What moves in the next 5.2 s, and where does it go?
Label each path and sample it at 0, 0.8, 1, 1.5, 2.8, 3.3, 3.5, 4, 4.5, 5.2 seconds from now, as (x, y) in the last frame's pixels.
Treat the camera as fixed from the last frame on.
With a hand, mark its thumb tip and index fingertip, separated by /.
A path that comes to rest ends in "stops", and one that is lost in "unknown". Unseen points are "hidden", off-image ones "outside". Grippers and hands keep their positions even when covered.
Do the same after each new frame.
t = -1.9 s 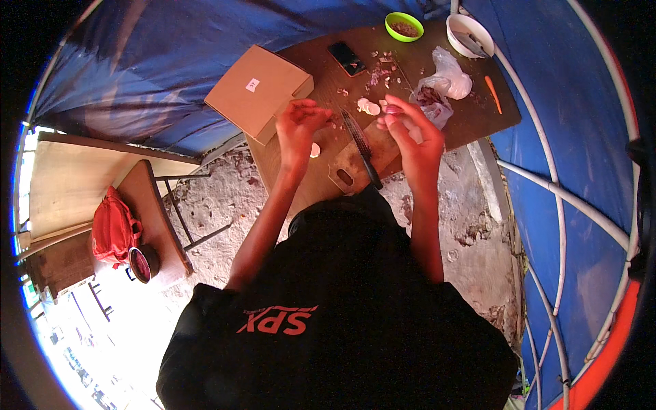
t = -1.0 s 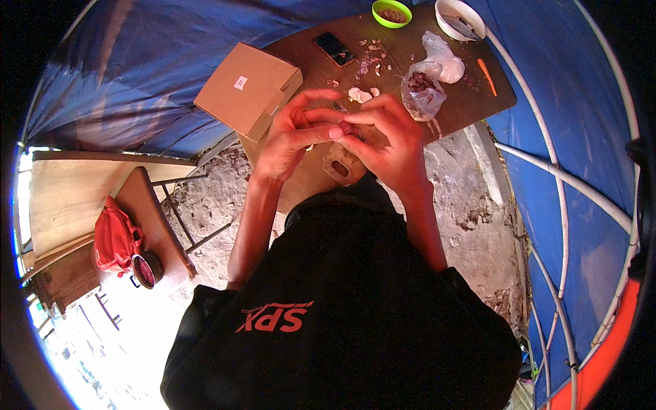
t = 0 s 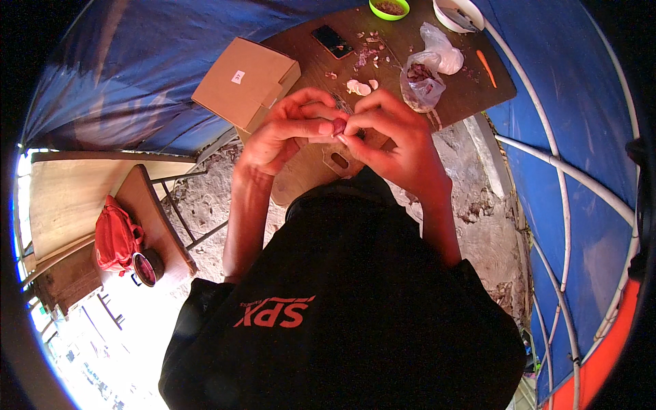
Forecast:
small purple shallot: (339, 126) (344, 120) (343, 117) (333, 104) (334, 107) (306, 94) (311, 96) (310, 93) (329, 102) (331, 129)
left hand: (326, 127)/(331, 101) (329, 115)/(338, 98) (325, 112)/(335, 98) (318, 105)/(315, 89) (316, 110)/(310, 91) (291, 98)/(288, 86) (294, 99)/(289, 82) (294, 94)/(292, 78) (311, 102)/(310, 82) (316, 126)/(312, 104)
right hand: (351, 139)/(353, 129) (356, 133)/(359, 122) (356, 131)/(362, 122) (364, 107)/(370, 100) (346, 100)/(349, 91) (338, 82)/(337, 62) (332, 100)/(327, 81) (335, 97)/(330, 74) (330, 110)/(336, 93) (341, 141)/(339, 127)

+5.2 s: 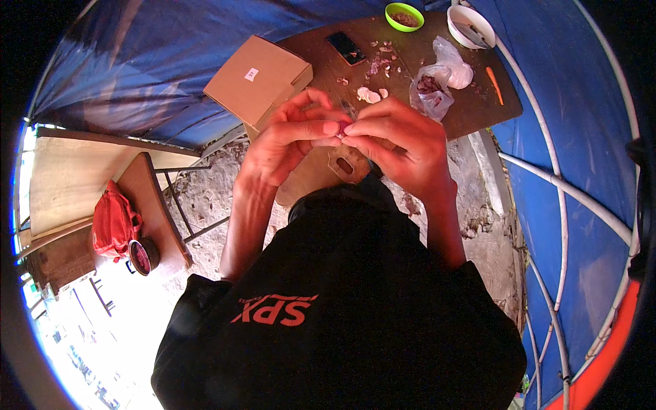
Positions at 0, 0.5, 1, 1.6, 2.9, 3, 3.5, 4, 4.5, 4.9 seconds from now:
small purple shallot: (343, 129) (349, 136) (355, 131) (354, 122) (327, 104) (327, 106) (330, 111) (334, 129) (328, 125) (329, 116)
left hand: (329, 125)/(327, 104) (335, 132)/(321, 120) (342, 127)/(324, 119) (341, 120)/(331, 127) (311, 107)/(310, 104) (311, 107)/(310, 104) (311, 105)/(314, 102) (322, 123)/(314, 116) (311, 115)/(321, 106) (312, 111)/(318, 103)
right hand: (352, 141)/(352, 127) (359, 151)/(364, 142) (361, 146)/(371, 135) (362, 135)/(369, 123) (356, 101)/(359, 88) (351, 99)/(356, 88) (344, 122)/(342, 107) (348, 141)/(347, 131) (362, 121)/(370, 113) (340, 128)/(344, 108)

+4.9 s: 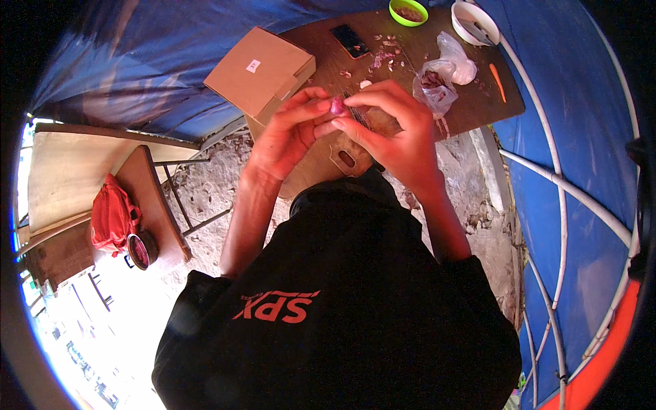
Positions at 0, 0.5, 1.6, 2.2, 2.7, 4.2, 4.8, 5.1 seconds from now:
small purple shallot: (336, 107) (330, 107) (334, 102) (328, 100) (319, 104) (363, 143) stops
black-handled kitchen knife: (361, 120) (361, 120) (361, 120) (361, 120) (365, 128) (380, 148) (386, 148) (386, 153)
left hand: (318, 101)/(325, 94) (314, 103)/(327, 92) (316, 104)/(317, 90) (310, 98)/(320, 90) (310, 106)/(310, 91) (365, 140)/(356, 141) (363, 136)/(355, 134) (358, 137)/(352, 138)
right hand: (347, 119)/(352, 99) (361, 97)/(363, 90) (345, 110)/(344, 99) (362, 109)/(363, 102) (368, 154)/(382, 140) (392, 168)/(390, 164) stops

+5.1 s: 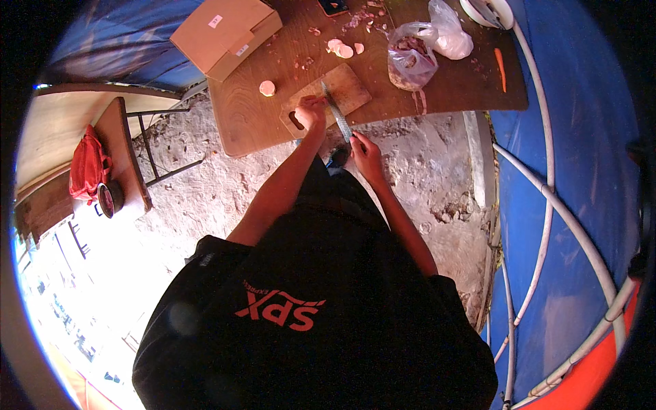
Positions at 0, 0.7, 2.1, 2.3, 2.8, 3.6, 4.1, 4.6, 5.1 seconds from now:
small purple shallot: (323, 101) (321, 101) (305, 112) (304, 112) (339, 84) (280, 98) (283, 94) (280, 95) (274, 85)
black-handled kitchen knife: (340, 119) (336, 117) (331, 64) stops
left hand: (321, 99)/(314, 99) (319, 97)/(314, 97) (311, 111)/(304, 104) (311, 114)/(305, 106) (327, 91)/(318, 66) (268, 96)/(247, 65) (273, 90)/(247, 68) (270, 90)/(243, 72) (263, 83)/(234, 72)
right hand: (352, 139)/(352, 134) (346, 138)/(349, 131) (340, 107)/(348, 98) (337, 101)/(343, 96) (340, 92)/(348, 82) (286, 109)/(284, 78) (285, 104)/(287, 79) (281, 109)/(288, 87) (284, 95)/(284, 75)

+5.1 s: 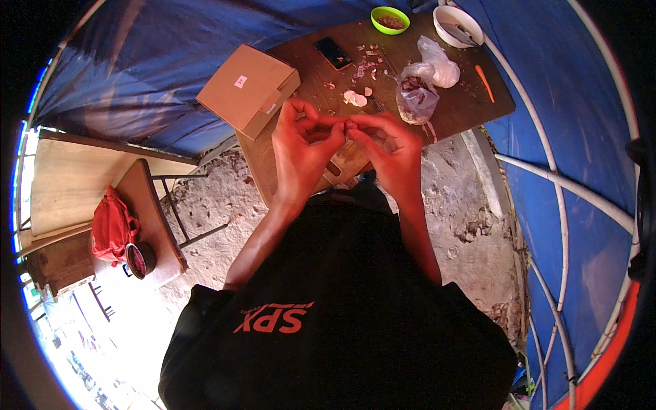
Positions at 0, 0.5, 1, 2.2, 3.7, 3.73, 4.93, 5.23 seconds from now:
small purple shallot: (346, 126) (350, 124) (347, 124) (346, 125) (354, 131) (352, 132) (349, 144) (357, 148)
left hand: (339, 124)/(314, 116) (339, 126)/(316, 114) (338, 128)/(316, 117) (336, 124)/(323, 113) (338, 130)/(338, 123) (340, 131)/(338, 123) (354, 140)/(348, 137) (361, 144)/(357, 141)
right hand: (354, 134)/(352, 118) (351, 133)/(354, 117) (352, 133)/(354, 118) (354, 126)/(352, 115) (356, 132)/(361, 125) (356, 132)/(361, 125) (367, 132)/(370, 134) (365, 142)/(361, 145)

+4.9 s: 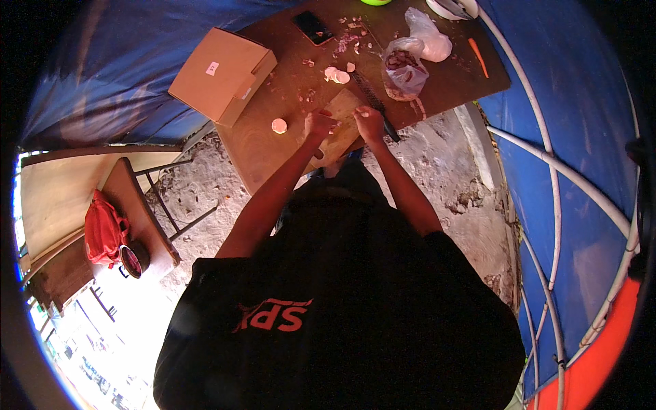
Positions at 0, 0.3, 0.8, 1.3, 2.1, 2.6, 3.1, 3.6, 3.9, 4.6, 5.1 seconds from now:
small purple shallot: (332, 124) (340, 128) (320, 125) (309, 128) (293, 123) (296, 92) (300, 87) (283, 86) (291, 88) (301, 91) (305, 95)
black-handled kitchen knife: (376, 105) (376, 105) (376, 105) (372, 105) (357, 128) (215, 235) (179, 302) (196, 321) (220, 300) (278, 154) (288, 153)
left hand: (337, 119)/(331, 116) (345, 124)/(341, 120) (313, 119)/(318, 118) (311, 125)/(310, 120) (285, 119)/(291, 115) (285, 93)/(292, 83) (296, 81)/(297, 76) (287, 80)/(289, 79) (283, 83)/(293, 76) (297, 95)/(294, 75) (295, 96)/(295, 76)
right hand: (350, 110)/(354, 112) (348, 122)/(345, 125) (343, 120)/(345, 117) (380, 120)/(388, 110) (382, 108)/(379, 117) (353, 121)/(345, 131) (346, 127)/(338, 134) (360, 123)/(351, 128) (362, 122)/(353, 130) (343, 126)/(342, 141) (344, 133)/(346, 148)

